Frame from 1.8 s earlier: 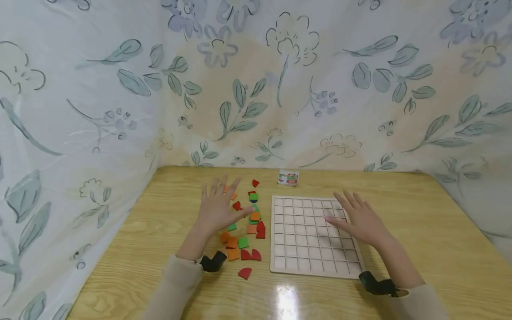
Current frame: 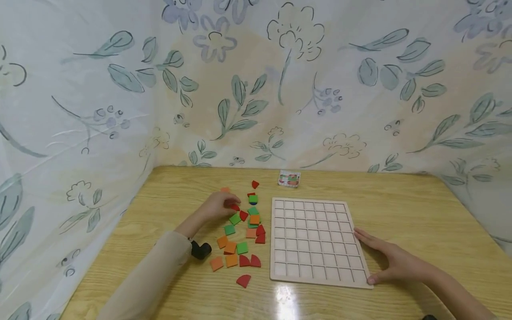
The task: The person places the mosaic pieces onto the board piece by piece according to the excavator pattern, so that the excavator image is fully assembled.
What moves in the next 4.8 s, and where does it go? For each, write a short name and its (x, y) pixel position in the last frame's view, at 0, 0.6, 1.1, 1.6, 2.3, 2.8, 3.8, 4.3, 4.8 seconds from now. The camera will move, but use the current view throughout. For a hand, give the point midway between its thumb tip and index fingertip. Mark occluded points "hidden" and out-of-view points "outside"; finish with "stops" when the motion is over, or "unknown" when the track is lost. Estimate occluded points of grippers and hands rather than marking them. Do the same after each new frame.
red quarter-circle tile: (236, 207) (231, 210) (230, 210) (230, 209) (240, 208) (272, 218) (280, 223) stops
left hand: (239, 208) (234, 210) (236, 209) (234, 209) (245, 209) (278, 219) (286, 223) (260, 202) (258, 200)

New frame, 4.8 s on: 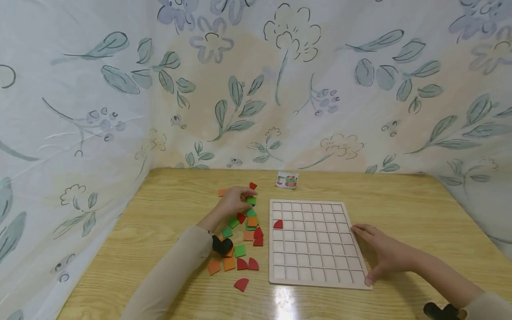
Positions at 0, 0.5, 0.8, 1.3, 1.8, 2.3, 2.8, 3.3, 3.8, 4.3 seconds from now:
bright green square tile: (251, 201) (251, 201) (252, 199) (260, 201) (285, 217) (289, 222) stops
left hand: (256, 201) (256, 202) (257, 199) (264, 200) (290, 216) (294, 223) (296, 224) (266, 214) (233, 221) (230, 230)

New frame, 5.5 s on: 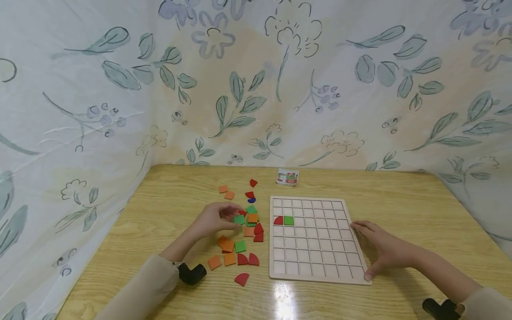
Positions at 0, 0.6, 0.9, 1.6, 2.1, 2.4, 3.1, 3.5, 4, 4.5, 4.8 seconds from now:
teal square tile: (240, 220) (267, 221) (275, 228) stops
left hand: (243, 219) (272, 222) (281, 228) (283, 230) (271, 211) (253, 214) (255, 231) stops

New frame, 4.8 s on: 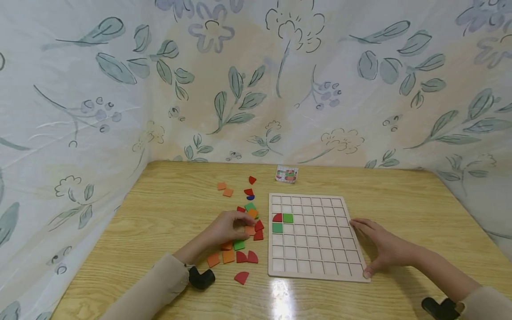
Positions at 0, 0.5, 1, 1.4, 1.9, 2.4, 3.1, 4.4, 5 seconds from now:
salmon square tile: (250, 230) (252, 230) (276, 238) stops
red quarter-circle tile: (241, 210) (241, 210) (241, 210) (241, 210) (241, 210) (241, 210) (241, 211) (267, 234) (278, 249)
left hand: (255, 232) (258, 231) (281, 241) (283, 242) (269, 228) (251, 214) (247, 212) (276, 236) (288, 253)

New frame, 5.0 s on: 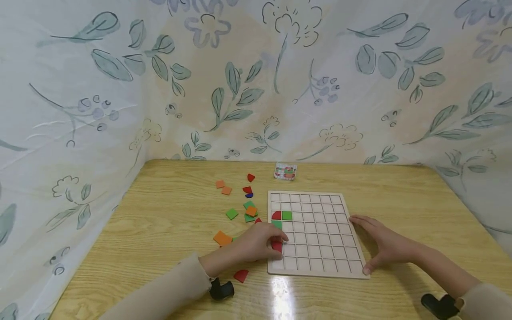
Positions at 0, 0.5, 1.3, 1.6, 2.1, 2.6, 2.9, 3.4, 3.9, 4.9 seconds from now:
red quarter-circle tile: (241, 276) (241, 276) (241, 276) (240, 275) (248, 266) (253, 261) (252, 263) (254, 260) (260, 257) (289, 246)
left hand: (287, 250) (285, 250) (257, 268) (246, 282) (256, 271) (261, 267) (261, 266) (261, 265) (269, 260) (298, 249)

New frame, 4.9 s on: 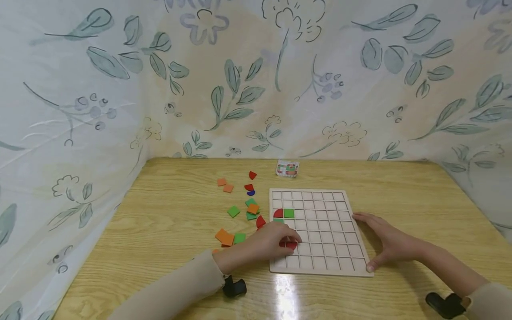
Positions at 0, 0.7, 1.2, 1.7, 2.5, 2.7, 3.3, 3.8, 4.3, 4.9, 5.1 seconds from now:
salmon square tile: (228, 188) (228, 188) hidden hidden (228, 189) (228, 189) (243, 196) (289, 206) (299, 215) stops
left hand: (300, 249) (287, 228) (255, 195) (242, 196) (227, 189) (231, 189) (249, 196) (294, 207) (305, 216) (306, 216) (301, 208)

